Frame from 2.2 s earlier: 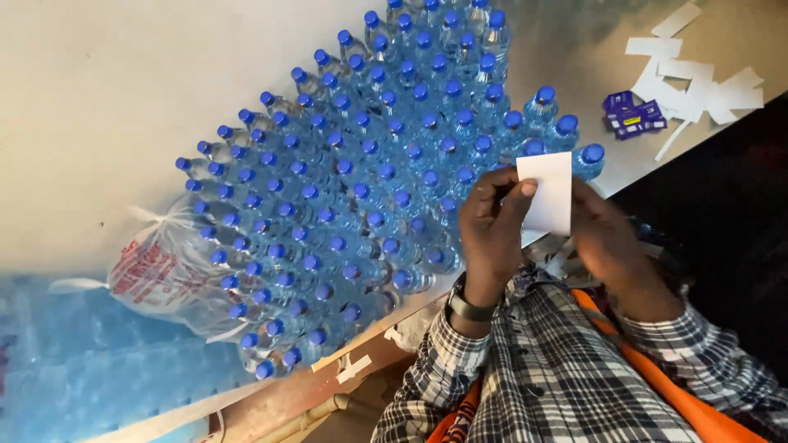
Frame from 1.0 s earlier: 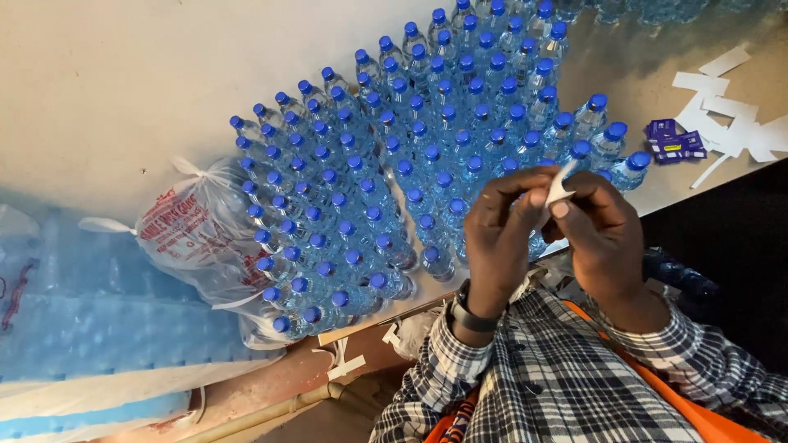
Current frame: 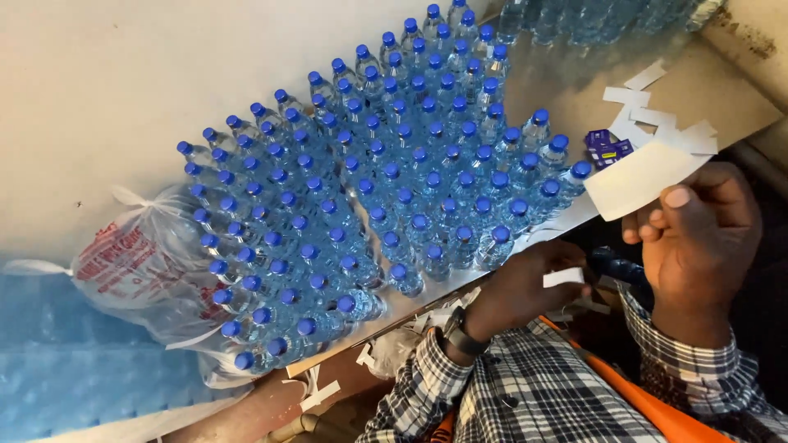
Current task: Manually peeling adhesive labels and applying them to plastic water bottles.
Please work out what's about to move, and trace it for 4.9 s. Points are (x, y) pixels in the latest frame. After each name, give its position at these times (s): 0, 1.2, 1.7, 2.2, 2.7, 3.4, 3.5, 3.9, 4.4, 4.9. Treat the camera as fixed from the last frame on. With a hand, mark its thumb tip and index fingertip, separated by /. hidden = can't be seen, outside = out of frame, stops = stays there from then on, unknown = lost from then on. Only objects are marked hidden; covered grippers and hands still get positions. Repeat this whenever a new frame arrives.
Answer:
purple adhesive label: (640, 178) (494, 213) (503, 185) (567, 173) (543, 72) (565, 37) (582, 24) (612, 93) (489, 210) (490, 229)
clear water bottle with blue cap: hidden hidden hidden hidden hidden (588, 40) (604, 11) (508, 52) (477, 103) (466, 118)
left hand: (588, 289)/(585, 260) (465, 212)/(462, 202) (515, 237)/(506, 229) (537, 241)/(534, 214) (452, 193)/(450, 193) (481, 140)/(466, 138) (507, 124)/(489, 114) (553, 116)/(511, 95) (539, 228)/(446, 139) (545, 258)/(430, 159)
right hand: (670, 190)/(672, 198) (603, 191)/(585, 201) (587, 249)/(573, 232) (595, 148)/(595, 144) (550, 62)/(555, 59) (585, 33)/(591, 31) (610, 20)/(612, 22) (627, 63)/(623, 49) (540, 190)/(556, 181) (529, 207)/(546, 191)

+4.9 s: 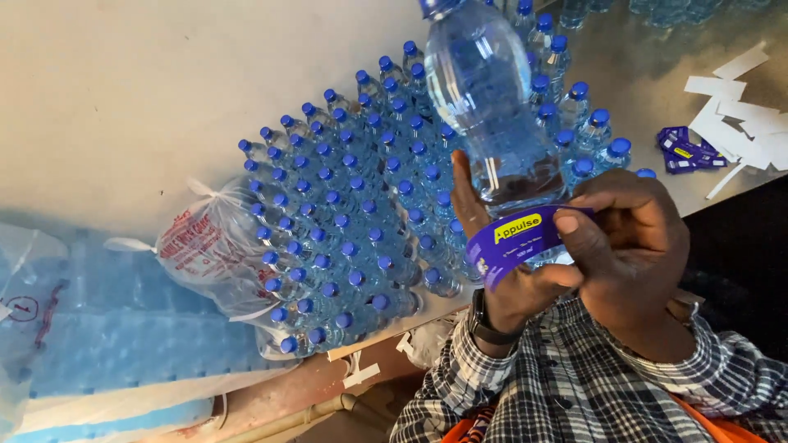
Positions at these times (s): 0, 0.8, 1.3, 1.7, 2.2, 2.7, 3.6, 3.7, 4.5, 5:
purple adhesive label: (523, 239) (505, 248) (489, 252) (487, 251) (500, 258) (487, 254) (579, 263) (649, 280) (676, 97) hidden
clear water bottle with blue cap: (499, 129) (432, 162) (423, 183) (468, 177) (485, 174) (460, 164) (659, 173) (727, 175) (722, 41) (619, 35)
left hand: (572, 280)/(461, 168) (520, 262)/(435, 178) (488, 254)/(430, 195) (486, 257)/(444, 174) (500, 266)/(448, 179) (440, 252)/(431, 181) (534, 211)/(545, 200) (606, 234)/(618, 212) (469, 220)/(479, 216) (624, 89)/(616, 55)
right hand: (567, 219)/(588, 202) (553, 220)/(580, 216) (528, 231)/(551, 203) (564, 202)/(547, 179) (568, 194)/(545, 174) (574, 227)/(518, 159) (688, 206)/(580, 155) outside/(667, 168) (692, 84)/(742, 39) (609, 75)/(617, 48)

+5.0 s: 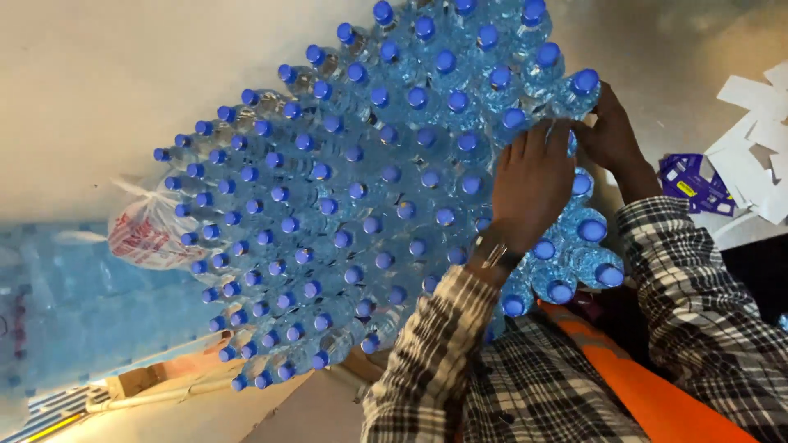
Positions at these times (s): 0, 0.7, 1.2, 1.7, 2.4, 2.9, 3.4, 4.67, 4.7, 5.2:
clear water bottle with blue cap: (569, 103) (562, 86) stops
purple adhesive label: hidden hidden hidden hidden (489, 263) (462, 280) (473, 292) (472, 287) (475, 290) (452, 297)
white backing paper strip: hidden hidden hidden hidden hidden hidden (484, 279) (488, 318) (485, 324) hidden
left hand: (570, 155)/(565, 120) (552, 120)/(561, 77) (394, 252)/(397, 245) (392, 256)/(398, 248) (475, 266)/(457, 251) (460, 301)/(454, 279) (453, 296)/(453, 283) (454, 285)/(446, 275) (459, 286)/(453, 276) (449, 303)/(446, 295)
right hand: (561, 115)/(571, 84) (572, 81)/(567, 73) (621, 125)/(620, 101) (683, 164)/(684, 146) (514, 262)/(512, 261) (474, 277)/(477, 285) (486, 285)/(489, 277) (503, 307)/(499, 266) (497, 306)/(494, 265) (463, 306)/(462, 292)

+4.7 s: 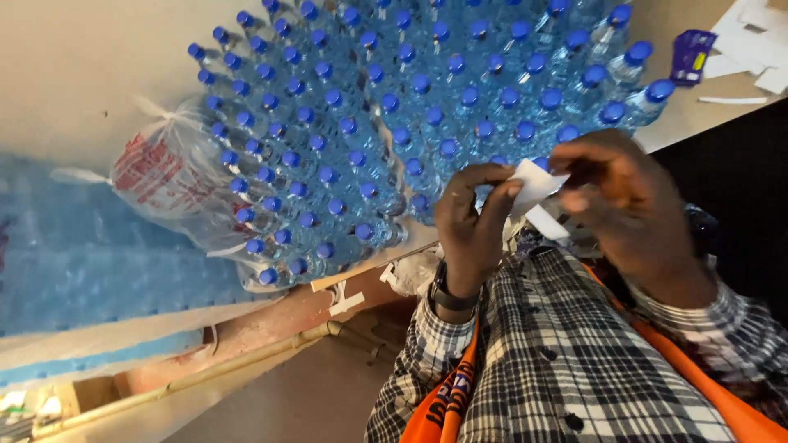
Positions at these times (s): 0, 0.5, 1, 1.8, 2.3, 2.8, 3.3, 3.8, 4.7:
purple adhesive label: (533, 186) (507, 191) (697, 94) outside outside outside (629, 50) (581, 135) (539, 199)
clear water bottle with blue cap: hidden hidden hidden hidden hidden outside outside (496, 69) (501, 55)
left hand: (513, 182)/(506, 172) (504, 193)/(499, 187) (479, 263)/(482, 243) (559, 179)/(549, 177) (565, 135)/(539, 161) outside (592, 89)/(543, 32) (572, 202)/(459, 73) (552, 266)/(454, 156)
right hand: (565, 194)/(558, 151) (519, 200)/(516, 190) (771, 87)/(759, 85) outside outside outside (644, 62)/outside (596, 150)/(604, 92) (576, 213)/(578, 135)

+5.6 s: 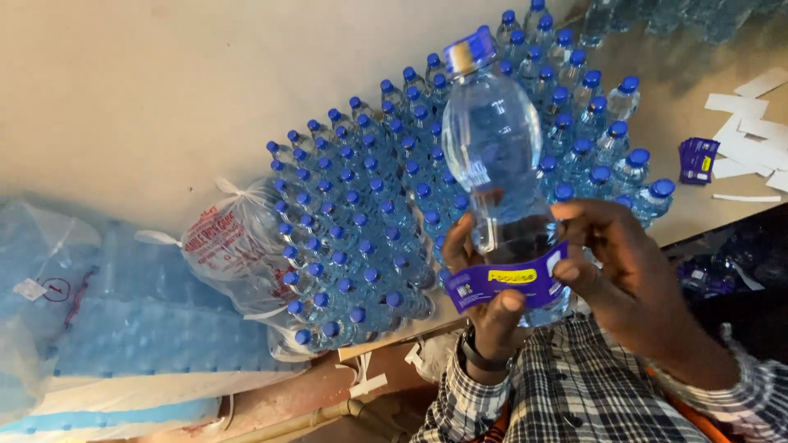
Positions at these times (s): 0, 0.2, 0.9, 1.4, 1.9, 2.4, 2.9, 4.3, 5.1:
purple adhesive label: (510, 282) (499, 272) (477, 277) (483, 275) (520, 259) (580, 242) (650, 185) hidden hidden
clear water bottle with blue cap: (502, 178) (497, 183) (475, 189) (468, 173) (543, 155) (601, 147) (707, 104) (560, 32) hidden
left hand: (514, 294)/(469, 224) (502, 288)/(463, 212) (469, 292)/(439, 215) (490, 289)/(439, 222) (477, 245)/(457, 200) (567, 252)/(541, 170) (548, 195)/(545, 145) (441, 275)/(427, 270) (459, 229)/(452, 224)
right hand: (565, 263)/(560, 212) (573, 228)/(554, 210) (545, 221)/(523, 216) (568, 237)/(530, 165) (554, 217)/(527, 168) (632, 181)/(591, 153) (726, 127)/(685, 121) (558, 42)/(567, 20) (701, 162)/(729, 160)

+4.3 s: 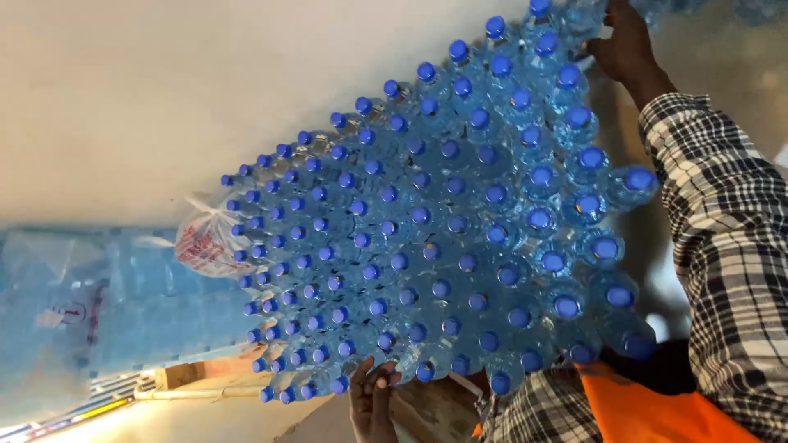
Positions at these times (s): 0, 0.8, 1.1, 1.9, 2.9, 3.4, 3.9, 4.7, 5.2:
purple adhesive label: hidden (746, 248) (759, 245) outside outside outside outside (462, 387) (446, 430)
left hand: (380, 378)/(371, 361) (388, 357)/(388, 338) (372, 370)/(375, 353) outside/(402, 417) outside outside (444, 437)/(448, 431) (450, 381)/(457, 372) (458, 434)/(467, 405)
right hand: (581, 41)/(599, 6) (745, 233)/(787, 235) outside outside/(488, 434) outside outside outside (485, 441)/(496, 384) outside/(453, 441)

